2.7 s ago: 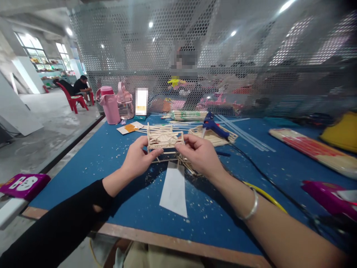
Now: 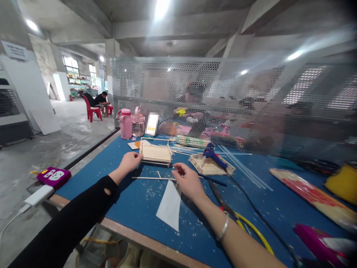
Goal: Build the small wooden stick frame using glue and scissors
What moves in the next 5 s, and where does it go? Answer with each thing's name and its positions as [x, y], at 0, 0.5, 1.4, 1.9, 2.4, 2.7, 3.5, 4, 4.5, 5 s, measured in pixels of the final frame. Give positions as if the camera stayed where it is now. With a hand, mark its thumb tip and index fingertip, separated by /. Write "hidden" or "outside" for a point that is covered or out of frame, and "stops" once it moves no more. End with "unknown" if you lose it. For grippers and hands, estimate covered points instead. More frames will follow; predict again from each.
small wooden stick frame: [156, 153] [159, 153] [172, 150] [159, 156] [153, 157] [155, 159] [156, 160] [153, 161] [157, 163] [159, 160]
left hand: [142, 155]/[141, 161] [159, 161]/[157, 165] [142, 142]/[143, 152] [174, 168]/[168, 172] [167, 163]/[167, 162] [169, 167]/[169, 163] [161, 169]/[164, 157] [161, 161]/[158, 164] [163, 160]/[158, 164] [161, 160]/[160, 159]
right hand: [173, 170]/[171, 167] [167, 169]/[164, 154] [178, 158]/[174, 155] [166, 164]/[162, 158] [169, 164]/[160, 152] [164, 160]/[158, 162] [161, 154]/[155, 159] [163, 151]/[159, 152] [163, 152]/[159, 153] [174, 151]/[174, 149]

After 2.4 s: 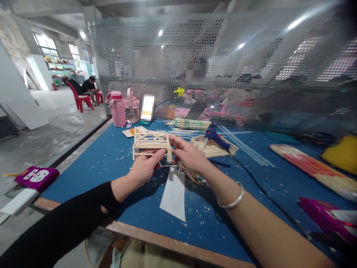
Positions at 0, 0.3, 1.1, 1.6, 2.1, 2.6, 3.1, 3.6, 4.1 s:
small wooden stick frame: [152, 144] [154, 147] [155, 148] [152, 150] [157, 152] [159, 148] stops
sandpaper piece with orange label: [173, 194] [173, 194] [173, 194] [173, 194] [173, 194] [173, 194] [180, 187] [177, 175] [191, 146]
left hand: [169, 150]/[168, 149] [171, 154]/[170, 150] [162, 158]/[165, 144] [162, 149]/[158, 153] [164, 147]/[159, 152] [162, 147]/[160, 146] [159, 144]/[159, 143] [159, 145]/[161, 143] [160, 145]/[163, 145]
right hand: [170, 151]/[159, 139] [165, 148]/[158, 150] [162, 140]/[154, 147] [164, 137]/[158, 139] [164, 138]/[159, 140] [177, 136]/[176, 133] [174, 181]/[181, 172] [174, 177]/[181, 166] [200, 161]/[198, 158]

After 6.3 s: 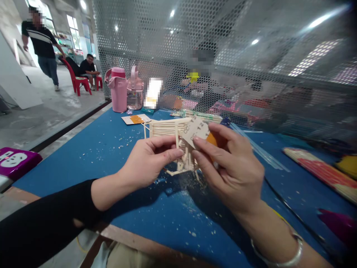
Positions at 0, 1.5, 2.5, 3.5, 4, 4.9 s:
sandpaper piece with orange label: [200, 135] [193, 139] [188, 139] [216, 135] [220, 137] [204, 134]
left hand: [189, 152]/[192, 142] [190, 152]/[188, 141] [193, 153]/[189, 149] [182, 145]/[183, 138] [203, 184]/[194, 151] [192, 175]/[194, 155]
right hand: [193, 155]/[188, 140] [192, 154]/[186, 141] [189, 156]/[183, 140] [211, 149]/[220, 123] [211, 152]/[211, 134] [196, 156]/[192, 144]

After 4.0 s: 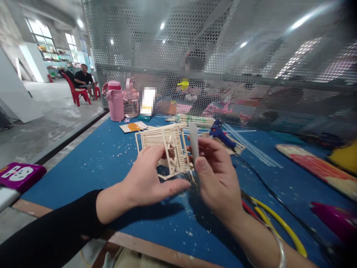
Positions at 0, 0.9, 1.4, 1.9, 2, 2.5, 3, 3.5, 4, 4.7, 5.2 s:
small wooden stick frame: [167, 150] [165, 149] [165, 150] [166, 149] [163, 149] [163, 148] [166, 144] [163, 139] [161, 136] stops
sandpaper piece with orange label: [194, 144] [185, 140] [181, 145] [186, 139] [181, 143] [180, 144] [186, 148] [179, 147] [178, 147] [189, 148] [188, 148]
left hand: [192, 184]/[184, 154] [183, 176]/[184, 158] [182, 178]/[184, 156] [182, 177]/[184, 158] [183, 177]/[183, 160] [184, 177]/[183, 161] [183, 176]/[182, 150] [175, 163]/[180, 155] [173, 155]/[175, 157] [177, 152]/[172, 144] [173, 147]/[172, 145]
right hand: [196, 155]/[196, 139] [186, 159]/[181, 149] [189, 157]/[182, 147] [187, 158]/[180, 146] [186, 158]/[179, 146] [183, 160]/[177, 148] [190, 163]/[181, 152] [184, 163]/[175, 150] [184, 163]/[175, 150] [193, 164]/[183, 147] [190, 163]/[180, 151]

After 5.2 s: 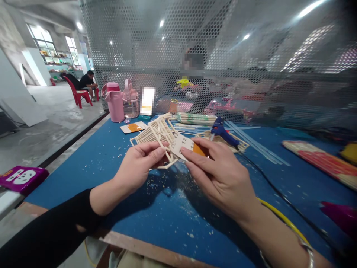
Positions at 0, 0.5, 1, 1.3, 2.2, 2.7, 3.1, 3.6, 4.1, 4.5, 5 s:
small wooden stick frame: [157, 138] [157, 139] [166, 152] [174, 161] [177, 150] [167, 151] [168, 146] [166, 150] [166, 151] [168, 155] [171, 161]
sandpaper piece with orange label: [187, 148] [189, 146] [203, 141] [205, 148] [204, 147] [206, 155] [200, 153] [190, 143] [191, 143] [198, 161] hidden
left hand: [171, 148]/[171, 146] [169, 146]/[169, 147] [173, 155]/[174, 146] [176, 171]/[181, 167] [175, 143]/[169, 142] unknown
right hand: [189, 163]/[178, 151] [187, 162]/[177, 150] [199, 157]/[199, 135] [201, 161]/[202, 136] [206, 161]/[204, 140] [208, 165]/[205, 142] [198, 157]/[198, 141] [190, 159]/[186, 146] [190, 159]/[185, 146] [191, 159]/[190, 160] [192, 155]/[181, 155]

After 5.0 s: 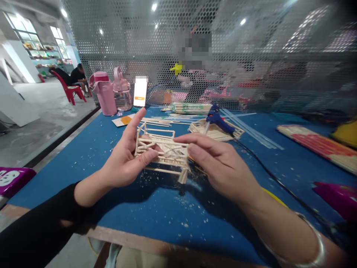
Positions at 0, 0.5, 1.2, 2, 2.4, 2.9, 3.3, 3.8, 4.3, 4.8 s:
small wooden stick frame: [162, 150] [161, 149] [161, 148] [161, 131] [151, 124] [151, 130] [146, 127] [148, 129] [149, 129] [151, 132]
sandpaper piece with orange label: hidden hidden hidden hidden [183, 148] [189, 147] [173, 137] [170, 143] [172, 140] [179, 143]
left hand: [159, 151]/[143, 107] [160, 147]/[142, 107] [158, 144]/[147, 119] [152, 135]/[145, 135] [164, 128]/[146, 133] [164, 150]/[139, 145] [165, 146]/[139, 144] [170, 155]/[143, 145] [169, 154]/[142, 145] [170, 158]/[146, 147]
right hand: [184, 143]/[173, 144] [175, 147]/[174, 151] [174, 143]/[172, 148] [178, 143]/[172, 145] [181, 157]/[184, 153] [191, 153]/[196, 149] [180, 156]/[168, 139] [177, 157]/[167, 144] [176, 156]/[168, 136] [184, 155]/[171, 138]

